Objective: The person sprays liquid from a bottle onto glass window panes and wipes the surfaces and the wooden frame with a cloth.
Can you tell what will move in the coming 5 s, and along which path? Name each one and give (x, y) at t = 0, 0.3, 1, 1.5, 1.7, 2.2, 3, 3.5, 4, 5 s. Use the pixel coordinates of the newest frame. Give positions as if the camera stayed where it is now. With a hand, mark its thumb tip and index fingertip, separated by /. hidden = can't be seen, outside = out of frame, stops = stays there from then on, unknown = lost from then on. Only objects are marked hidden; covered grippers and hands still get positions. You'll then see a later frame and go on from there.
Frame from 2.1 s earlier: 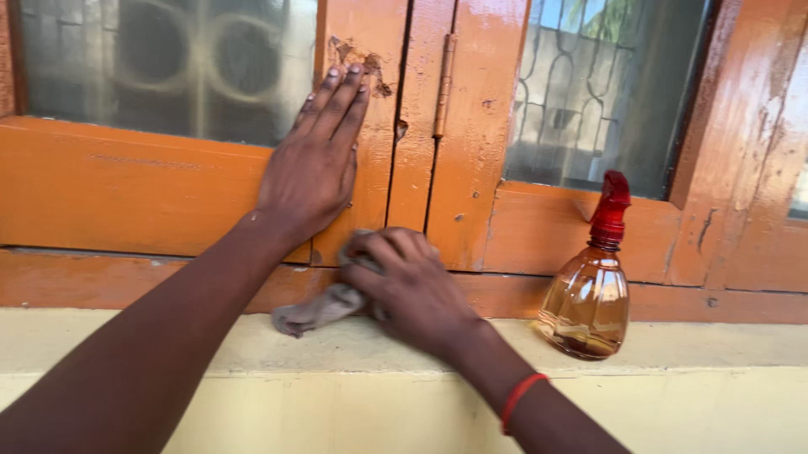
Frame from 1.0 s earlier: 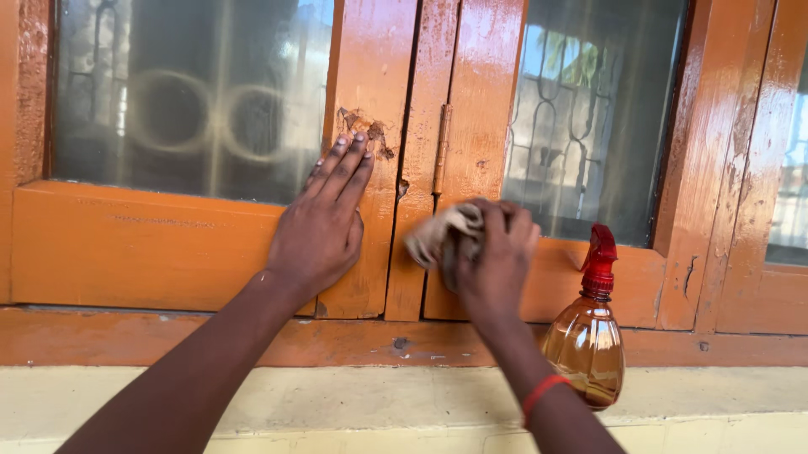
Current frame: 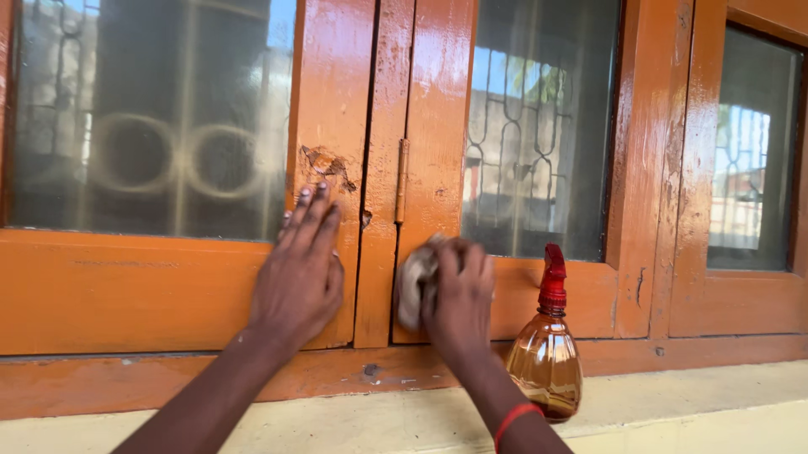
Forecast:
grey-brown cloth rag: (420, 280) (364, 256) (431, 274) (484, 285) (491, 272) (495, 246) (508, 102) outside outside outside
clear spray bottle with red trigger: (547, 349) (547, 349) (547, 349) (547, 349) (542, 351) (540, 348) (537, 347) (550, 171) outside outside
left hand: (324, 249)/(333, 200) (322, 265)/(337, 209) (422, 323)/(440, 246) (471, 309)/(480, 247) (478, 298)/(503, 244) (486, 267)/(511, 229) (503, 129)/(523, 84) outside outside outside
right hand: (437, 285)/(433, 242) (372, 280)/(375, 241) (415, 280)/(429, 249) (530, 283)/(596, 256) (520, 289)/(566, 262) (520, 296)/(541, 274) (526, 300)/(531, 270) (539, 127)/(544, 109) outside outside

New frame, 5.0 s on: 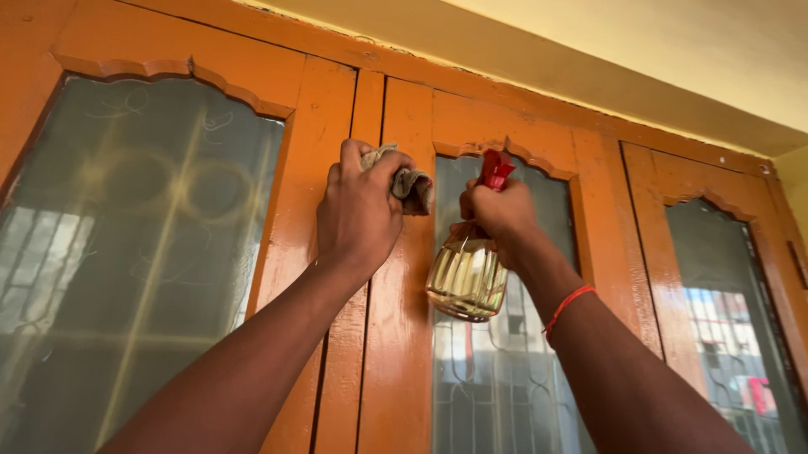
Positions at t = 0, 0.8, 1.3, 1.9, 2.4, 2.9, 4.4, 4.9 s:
grey-brown cloth rag: (399, 180) (425, 164) (467, 179) (498, 193) (505, 208) (507, 215) (473, 208) (448, 204)
clear spray bottle with red trigger: (471, 256) (508, 237) (583, 253) (641, 281) (642, 310) (655, 342) (595, 353) (545, 358)
left hand: (389, 205)/(405, 168) (416, 185)/(430, 150) (455, 201)/(473, 166) (487, 215)/(503, 182) (494, 227)/(511, 196) (497, 237)/(512, 205) (460, 233)/(480, 198) (439, 229)/(454, 194)
right hand: (467, 198)/(468, 194) (499, 187)/(501, 181) (571, 201)/(572, 201) (624, 231)/(630, 233) (622, 258)/(625, 263) (630, 285)/(633, 289) (563, 289)/(563, 291) (509, 286)/(507, 283)

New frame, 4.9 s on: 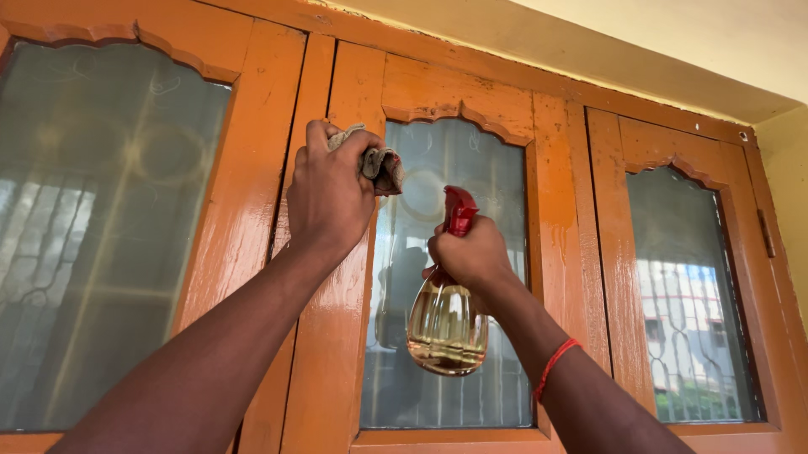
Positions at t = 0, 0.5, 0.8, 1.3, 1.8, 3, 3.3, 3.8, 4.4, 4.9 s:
grey-brown cloth rag: (370, 160) (374, 158) (386, 159) (409, 173) (382, 177) (408, 220) (411, 222) (417, 222) (409, 237) (397, 262)
clear spray bottle with red trigger: (449, 304) (471, 270) (514, 274) (522, 309) (451, 340) (482, 400) (503, 405) (543, 424) outside outside
left hand: (362, 186)/(375, 151) (366, 183)/(379, 146) (381, 185)/(392, 148) (396, 195)/(413, 160) (372, 201)/(386, 167) (397, 245)/(412, 211) (402, 246)/(416, 211) (405, 246)/(422, 210) (399, 264)/(414, 228) (390, 288)/(405, 249)
right hand: (434, 242)/(435, 239) (462, 213)/(467, 212) (509, 218)/(515, 218) (510, 251)/(512, 249) (435, 279)/(434, 271) (457, 335)/(460, 325) (482, 339)/(481, 335) (516, 357)/(518, 352) (435, 398)/(438, 380) (494, 436)/(496, 421)

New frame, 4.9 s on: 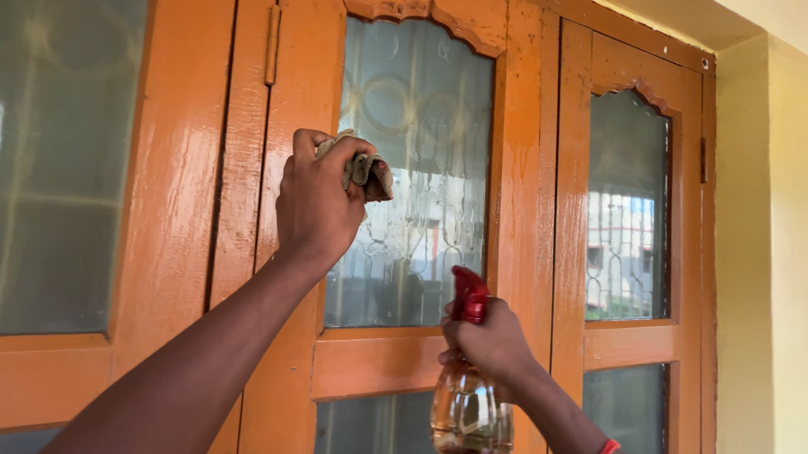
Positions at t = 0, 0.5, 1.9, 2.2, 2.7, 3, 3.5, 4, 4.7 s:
grey-brown cloth rag: (360, 166) (363, 191) (370, 228) (375, 282) (406, 393) (412, 432) outside outside outside
clear spray bottle with red trigger: (471, 385) (492, 411) (501, 439) outside outside outside outside outside outside
left hand: (352, 194)/(368, 153) (356, 218)/(371, 178) (365, 250)/(380, 211) (373, 303)/(385, 263) (403, 412)/(416, 374) outside/(425, 417) outside outside outside
right hand: (447, 326)/(450, 315) (465, 356)/(468, 345) (487, 413)/(488, 378) (477, 453)/(491, 402) outside outside outside outside outside

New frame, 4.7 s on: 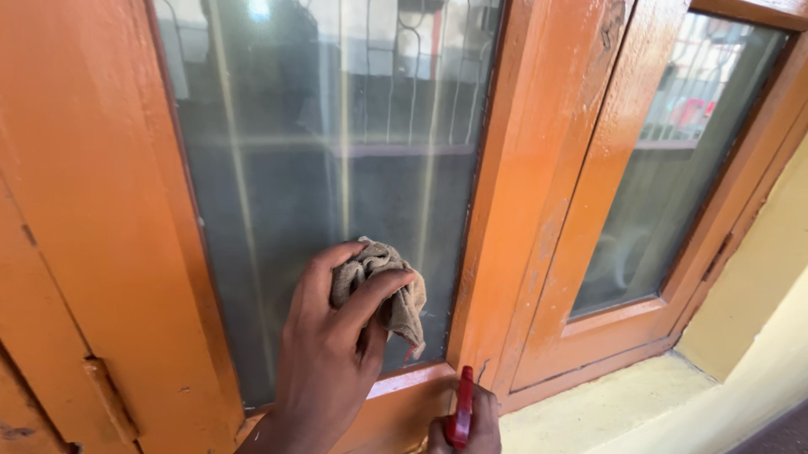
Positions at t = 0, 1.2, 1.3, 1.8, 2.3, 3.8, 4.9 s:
grey-brown cloth rag: (383, 288) (411, 303) (416, 283) (397, 58) outside hidden hidden
clear spray bottle with red trigger: (451, 435) (465, 450) (465, 450) (465, 450) hidden hidden hidden
left hand: (373, 316)/(401, 273) (405, 329)/(432, 288) (407, 310)/(437, 268) (386, 106)/(434, 9) outside unknown
right hand: (447, 423)/(458, 382) (449, 426)/(504, 359) (458, 406)/(512, 338) (460, 227)/(527, 139) outside unknown

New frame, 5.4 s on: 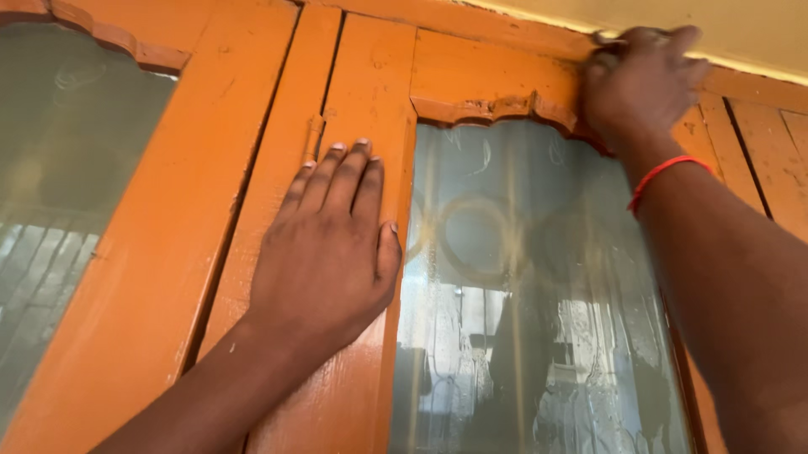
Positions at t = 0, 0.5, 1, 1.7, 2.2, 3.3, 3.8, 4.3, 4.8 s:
grey-brown cloth rag: (615, 45) (490, 10) (483, 12) (508, 23) (461, 35) (474, 55) (532, 83) (623, 96) hidden
right hand: (604, 67)/(620, 52) (477, 22)/(486, 1) (473, 19)/(487, 6) (499, 35)/(508, 21) (453, 47)/(457, 36) (458, 55)/(463, 48) (524, 103)/(541, 63) (609, 105)/(654, 84) unknown

